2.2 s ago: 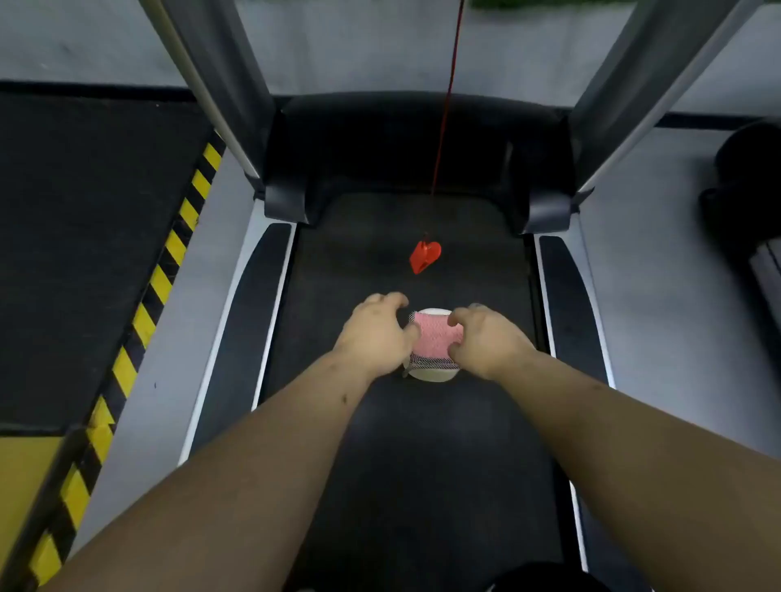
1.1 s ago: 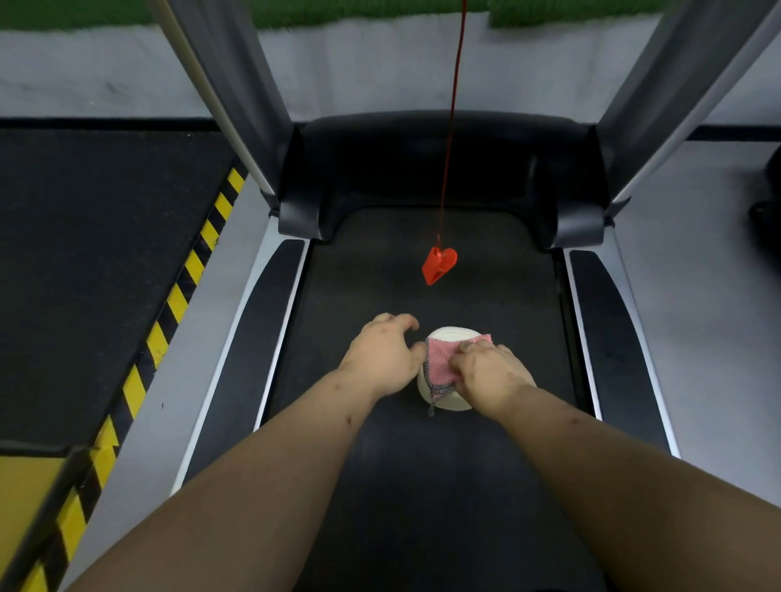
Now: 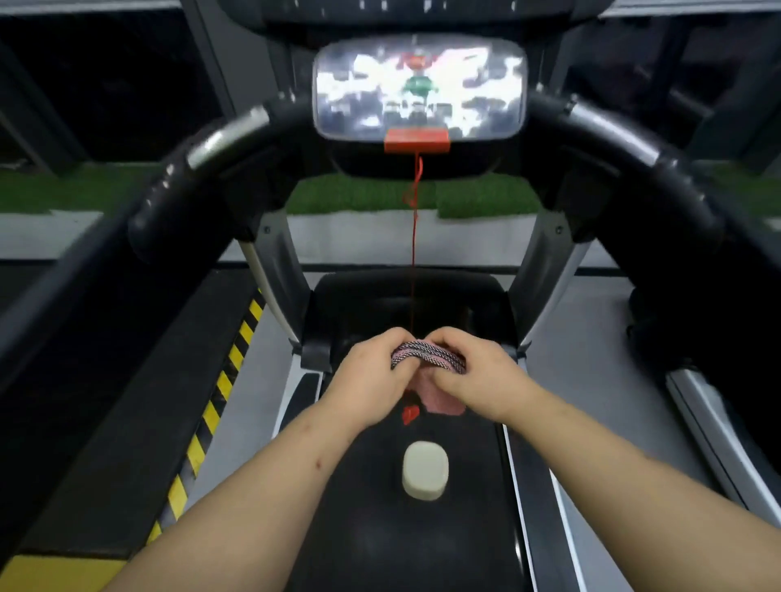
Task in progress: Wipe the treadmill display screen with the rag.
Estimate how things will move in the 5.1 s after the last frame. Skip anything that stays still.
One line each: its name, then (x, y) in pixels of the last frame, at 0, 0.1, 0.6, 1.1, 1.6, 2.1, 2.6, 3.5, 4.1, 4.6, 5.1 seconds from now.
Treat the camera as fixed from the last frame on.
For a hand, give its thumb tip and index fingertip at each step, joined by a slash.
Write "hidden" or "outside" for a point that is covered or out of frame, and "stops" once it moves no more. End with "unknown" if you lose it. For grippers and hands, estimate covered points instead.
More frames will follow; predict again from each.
pink rag with checkered edge: (433, 378) (438, 344) outside hidden hidden outside outside outside outside outside outside
left hand: (415, 355)/(421, 351) (421, 317)/(425, 308) outside unknown
right hand: (428, 371)/(421, 350) (441, 332)/(424, 313) outside unknown

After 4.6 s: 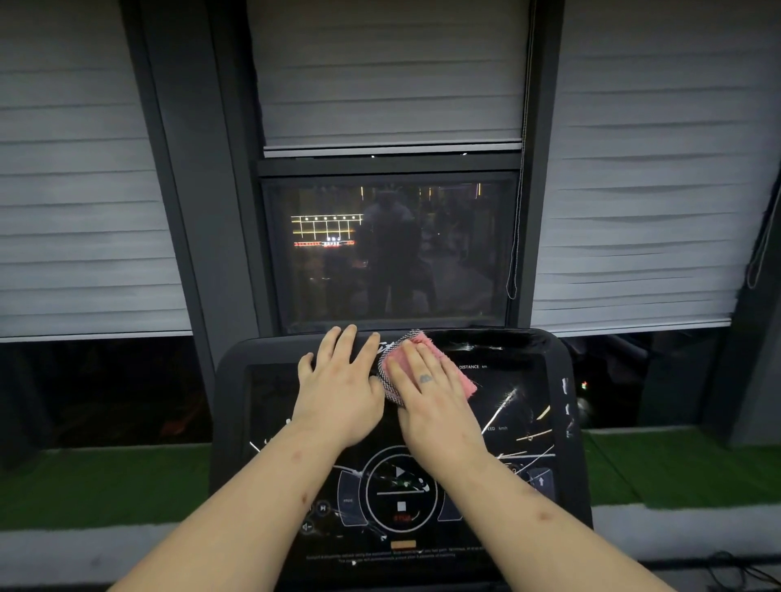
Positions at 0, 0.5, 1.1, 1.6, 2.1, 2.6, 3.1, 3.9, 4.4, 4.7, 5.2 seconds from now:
pink rag with checkered edge: (422, 367) (536, 377) (507, 407) (372, 417) (428, 425) (526, 428) (464, 441) (317, 453) (448, 462) (509, 457) (431, 413)
left hand: (373, 370)/(373, 326) (376, 370)/(372, 328) (360, 386)/(354, 343) (305, 415)/(305, 369) (335, 427)/(334, 380) (338, 426)/(335, 380) (280, 445)/(279, 395) (245, 469)/(252, 413) (255, 483)/(253, 424) stops
right hand: (404, 402)/(395, 359) (536, 407)/(534, 368) (482, 426)/(490, 384) (350, 466)/(341, 405) (431, 484)/(420, 411) (520, 465)/(522, 416) (439, 465)/(448, 418) (300, 497)/(284, 444) (453, 509)/(438, 451) (511, 499)/(505, 446) (408, 435)/(411, 390)

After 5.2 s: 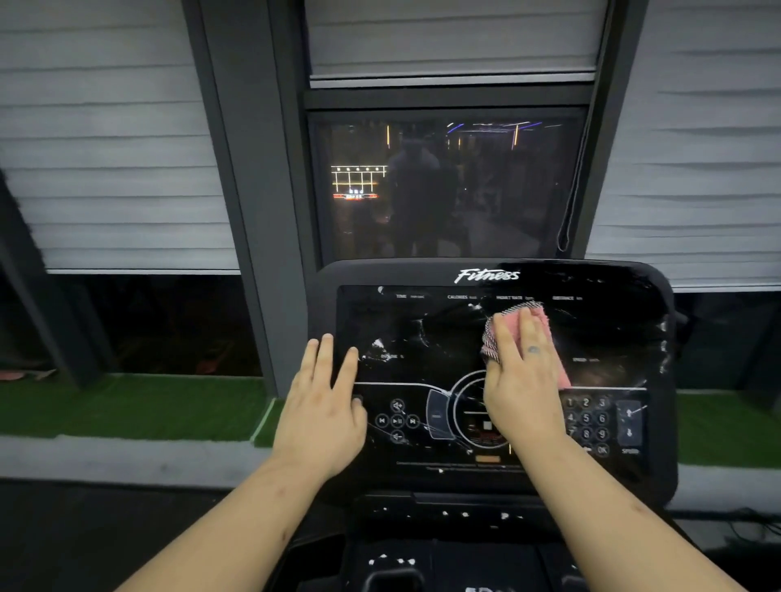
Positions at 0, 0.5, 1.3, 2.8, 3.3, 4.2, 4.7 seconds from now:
pink rag with checkered edge: (524, 341) (366, 296) (534, 288) (355, 350) (362, 416) (406, 443) (466, 439)
left hand: (359, 389)/(349, 337) (353, 389)/(343, 336) (357, 393)/(348, 345) (310, 424)/(319, 388) (313, 423)/(320, 381) (332, 433)/(334, 392) (385, 440)/(365, 384)
right hand: (497, 360)/(503, 317) (340, 318)/(334, 276) (533, 315)/(536, 269) (339, 390)/(316, 348) (345, 459)/(319, 421) (405, 488)/(374, 454) (471, 484)/(434, 451)

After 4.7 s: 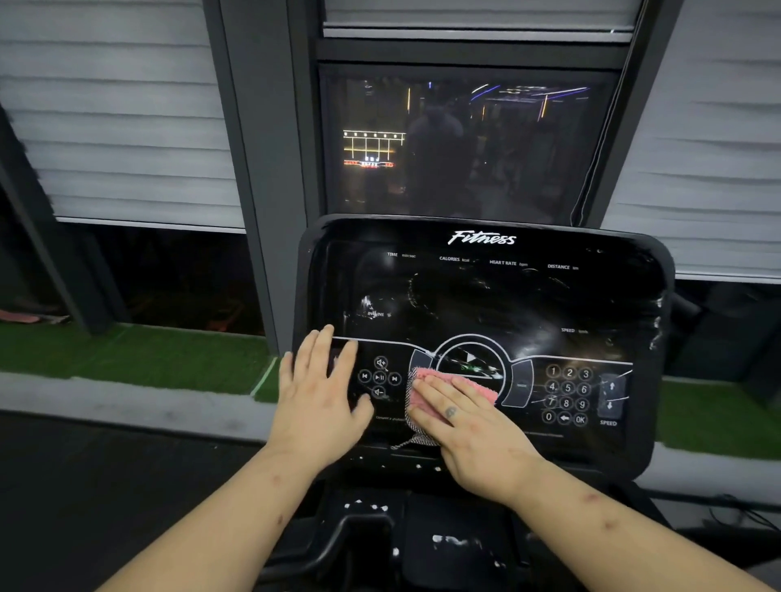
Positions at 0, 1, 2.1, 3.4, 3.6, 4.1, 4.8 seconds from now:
pink rag with checkered edge: (445, 399) (568, 416) (631, 318) (630, 378) (610, 369) (528, 348) (411, 334)
left hand: (365, 393)/(349, 339) (471, 419)/(465, 364) (465, 423)/(462, 369) (467, 422)/(464, 369) (454, 421)/(450, 369) (405, 412)/(406, 360) (329, 416)/(331, 363)
right hand: (446, 442)/(413, 408) (581, 453)/(543, 415) (653, 352)/(624, 307) (612, 417)/(603, 359) (587, 402)/(581, 349) (501, 382)/(495, 331) (386, 371)/(374, 324)

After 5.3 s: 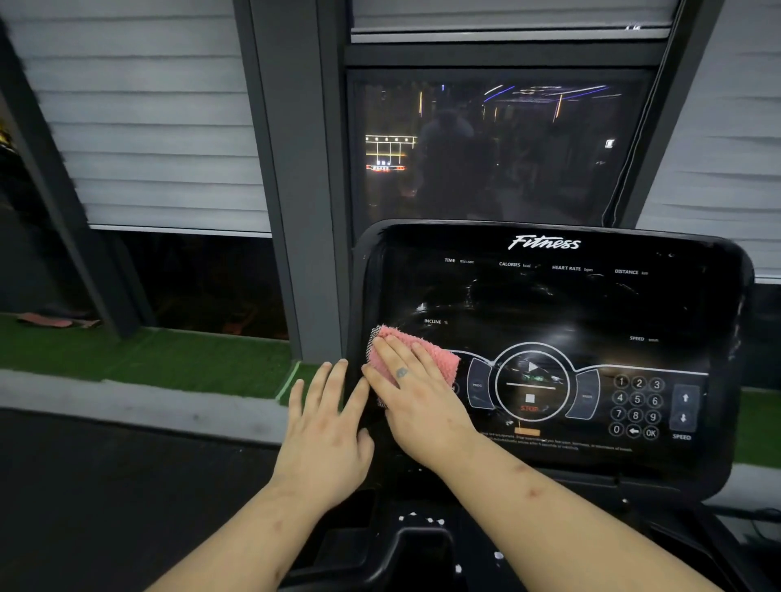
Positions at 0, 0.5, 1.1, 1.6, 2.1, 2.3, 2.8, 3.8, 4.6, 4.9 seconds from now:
pink rag with checkered edge: (411, 359) (420, 393) (508, 409) (598, 414) (624, 425) (598, 425) (478, 418) (413, 335) (414, 259) (477, 255)
left hand: (361, 432)/(360, 378) (369, 436)/(370, 381) (384, 444)/(369, 391) (395, 447)/(370, 393) (393, 448)/(369, 396) (395, 446)/(369, 394) (389, 442)/(370, 387) (376, 381)/(362, 325) (384, 356)/(364, 303) (390, 356)/(373, 304)
right hand: (388, 401)/(367, 361) (403, 435)/(384, 398) (505, 446)/(471, 412) (600, 447)/(562, 413) (617, 463)/(588, 417) (581, 461)/(554, 418) (459, 459)/(434, 418) (393, 376)/(381, 324) (418, 289)/(403, 242) (483, 290)/(469, 244)

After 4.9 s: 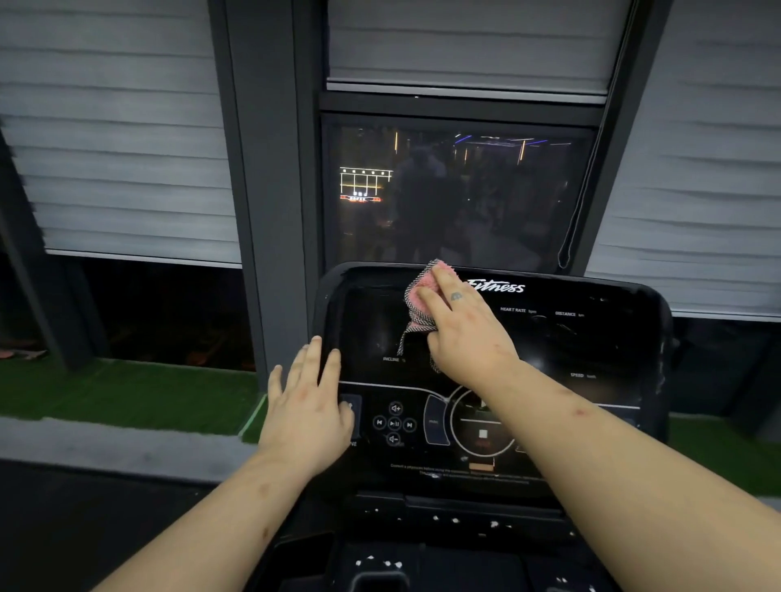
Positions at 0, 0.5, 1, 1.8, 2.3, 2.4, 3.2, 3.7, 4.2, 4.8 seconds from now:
pink rag with checkered edge: (432, 297) (527, 303) (614, 320) (634, 389) (577, 393) (561, 391) (438, 380) (374, 393) (359, 438) (419, 460)
left hand: (348, 394)/(333, 342) (418, 377)/(411, 325) (457, 373)/(446, 322) (486, 384)/(478, 333) (464, 408)/(456, 356) (455, 411)/(447, 358) (368, 416)/(361, 359) (322, 431)/(315, 374) (311, 459)/(308, 400) (359, 465)/(358, 406)
right hand: (437, 330)/(425, 286) (534, 335)/(525, 286) (621, 356)/(615, 304) (640, 430)/(627, 376) (557, 424)/(554, 371) (536, 423)/(534, 370) (419, 416)/(409, 366) (353, 432)/(340, 382) (340, 474)/(323, 438) (419, 500)/(391, 468)

